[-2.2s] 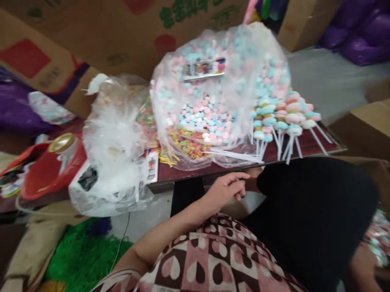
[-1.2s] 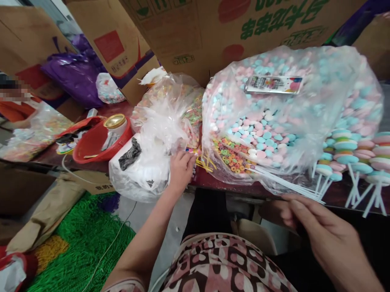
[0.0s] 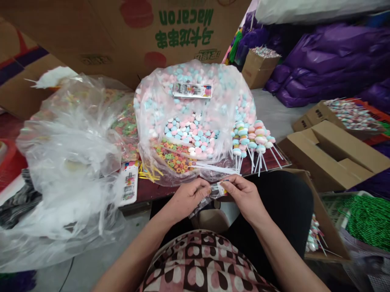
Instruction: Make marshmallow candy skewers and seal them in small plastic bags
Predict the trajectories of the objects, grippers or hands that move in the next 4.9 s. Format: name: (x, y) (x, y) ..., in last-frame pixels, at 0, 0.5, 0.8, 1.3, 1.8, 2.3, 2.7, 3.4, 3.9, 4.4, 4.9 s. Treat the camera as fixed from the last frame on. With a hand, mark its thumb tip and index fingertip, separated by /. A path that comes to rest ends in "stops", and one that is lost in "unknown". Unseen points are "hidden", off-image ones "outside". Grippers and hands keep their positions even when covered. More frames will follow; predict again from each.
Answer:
small clear printed plastic bag: (208, 195) (203, 175) (199, 174) (197, 173) (201, 177) (214, 186) (213, 190) (211, 192) (203, 179) (208, 183) (212, 193)
pastel marshmallow skewer: hidden hidden (259, 137) (249, 171) (245, 183) (235, 167) (219, 177) (211, 182) (251, 185) (248, 194) (234, 196)
left hand: (210, 188)/(209, 194) (198, 172)/(200, 179) (194, 169)/(197, 173) (194, 170)/(199, 176) (198, 174)/(204, 179) (209, 181)/(213, 186) (213, 183)/(215, 188) (213, 182)/(210, 191) (192, 172)/(195, 176) (199, 176)/(200, 181) (201, 185)/(205, 188)
right hand: (220, 181)/(221, 185) (244, 149)/(246, 152) (251, 146)/(250, 151) (267, 183)/(266, 190) (267, 194)/(261, 193) (247, 186)/(239, 187) (236, 192)/(227, 193) (233, 191)/(226, 193) (271, 200)/(270, 211) (272, 210)/(264, 203) (255, 209)/(249, 202)

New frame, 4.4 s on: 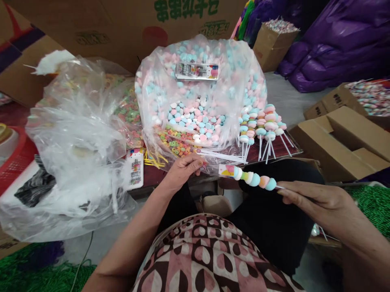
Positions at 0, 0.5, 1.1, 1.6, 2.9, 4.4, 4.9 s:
small clear printed plastic bag: (213, 168) (217, 178) (204, 146) (204, 149) (197, 142) (194, 139) (192, 149)
pastel marshmallow skewer: (254, 179) (239, 182) (226, 162) (221, 163) (217, 163) (215, 160) (212, 165)
left hand: (203, 161)/(205, 167) (206, 170)/(210, 173) (181, 145)/(199, 130) (210, 142)/(214, 142) (202, 138)/(212, 139) (208, 149)/(213, 142) (203, 144)/(207, 147)
right hand: (280, 195)/(270, 189) (261, 194)/(254, 188) (243, 180)/(240, 176) (238, 181)/(231, 177) (235, 180)/(228, 182) (230, 179)/(225, 178) (233, 181)/(228, 180)

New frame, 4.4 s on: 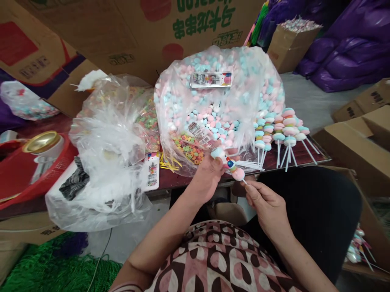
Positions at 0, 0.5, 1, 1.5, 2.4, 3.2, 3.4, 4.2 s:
small clear printed plastic bag: (208, 144) (207, 154) (207, 152) (211, 151) (215, 153) (216, 152) (215, 151) (211, 156)
pastel marshmallow skewer: (229, 165) (226, 170) (224, 169) (228, 171) (228, 172) (230, 169) (229, 167) (227, 167)
left hand: (223, 154)/(228, 147) (217, 149)/(221, 152) (217, 149)/(222, 153) (221, 153)/(229, 156) (227, 157)/(235, 160) (230, 159)/(238, 162) (228, 157)/(238, 161) (222, 155)/(234, 158)
right hand: (245, 185)/(240, 183) (248, 187)/(242, 185) (240, 188)/(237, 186) (245, 188)/(240, 196) (240, 186)/(233, 193) (243, 186)/(239, 195) (242, 184)/(235, 187) (234, 178)/(236, 161)

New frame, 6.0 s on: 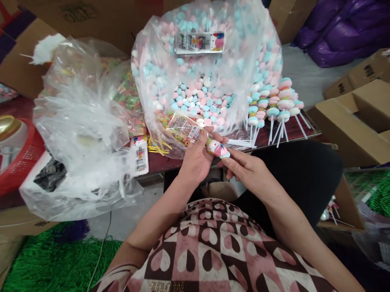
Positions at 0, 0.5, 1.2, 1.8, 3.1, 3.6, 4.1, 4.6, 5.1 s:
small clear printed plastic bag: (199, 135) (203, 139) (197, 138) (199, 137) (216, 131) (221, 135) (227, 138) (236, 142) (232, 142)
pastel marshmallow skewer: (216, 148) (219, 152) (214, 149) (215, 147) (219, 138) (223, 141) (227, 143) (233, 147) (231, 146)
left hand: (206, 127)/(212, 129) (208, 128)/(215, 133) (200, 127)/(208, 131) (206, 130)/(215, 133) (225, 146)/(230, 145) (228, 149)/(231, 143) (232, 153)/(239, 145) (232, 159)/(240, 155) (236, 154)/(241, 145)
right hand: (223, 157)/(217, 146) (222, 158)/(218, 150) (231, 164)/(225, 160) (231, 160)/(225, 156) (225, 164)/(223, 151) (234, 146)/(230, 143) (234, 149)/(230, 152) (239, 162)/(237, 165) (239, 153)/(237, 152)

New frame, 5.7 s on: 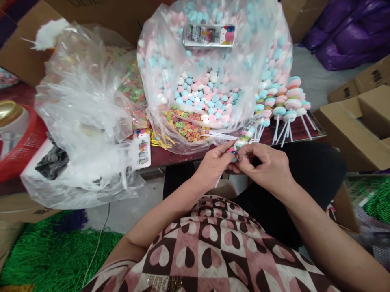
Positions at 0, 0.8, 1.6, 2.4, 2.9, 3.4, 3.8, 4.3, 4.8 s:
small clear printed plastic bag: (243, 140) (241, 136) (235, 139) (242, 140) (234, 149) (216, 141) (217, 146) (221, 147) (221, 149)
pastel marshmallow skewer: (239, 144) (240, 143) (234, 144) (240, 143) (236, 155) (223, 147) (221, 148) (223, 148) (223, 151)
left hand: (239, 154)/(243, 141) (241, 149)/(235, 141) (231, 144)/(224, 145) (234, 151)/(226, 152) (228, 135)/(236, 143) (221, 135)/(217, 134) (225, 138)/(221, 140) (233, 149)/(229, 151) (233, 147)/(230, 153)
right hand: (242, 156)/(239, 158) (248, 147)/(242, 145) (239, 149)/(237, 146) (241, 154)/(236, 156) (245, 155)/(246, 155) (246, 150)/(246, 149) (231, 161)/(229, 150) (236, 157)/(230, 152) (232, 161)/(227, 160)

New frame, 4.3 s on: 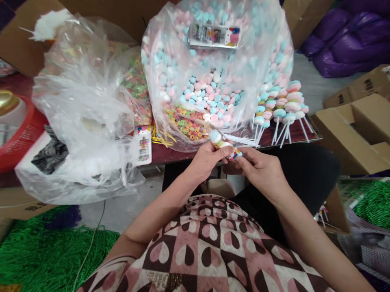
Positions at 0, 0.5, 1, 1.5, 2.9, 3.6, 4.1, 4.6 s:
small clear printed plastic bag: (222, 145) (223, 147) (227, 138) (234, 136) (235, 141) stops
pastel marshmallow skewer: (224, 147) (225, 150) (229, 142) (234, 140) (233, 143) stops
left hand: (235, 147)/(231, 149) (236, 145)/(232, 152) (242, 158)/(234, 139) (232, 153)/(233, 138) (234, 150)/(234, 139) (236, 151)/(230, 145) (234, 149)/(225, 147) (233, 154)/(227, 151)
right hand: (237, 156)/(231, 151) (234, 159)/(228, 159) (238, 149)/(240, 151) (238, 152)/(234, 150) (238, 151)/(234, 148) (239, 150)/(235, 149) (239, 152)/(235, 149) (241, 154)/(236, 154)

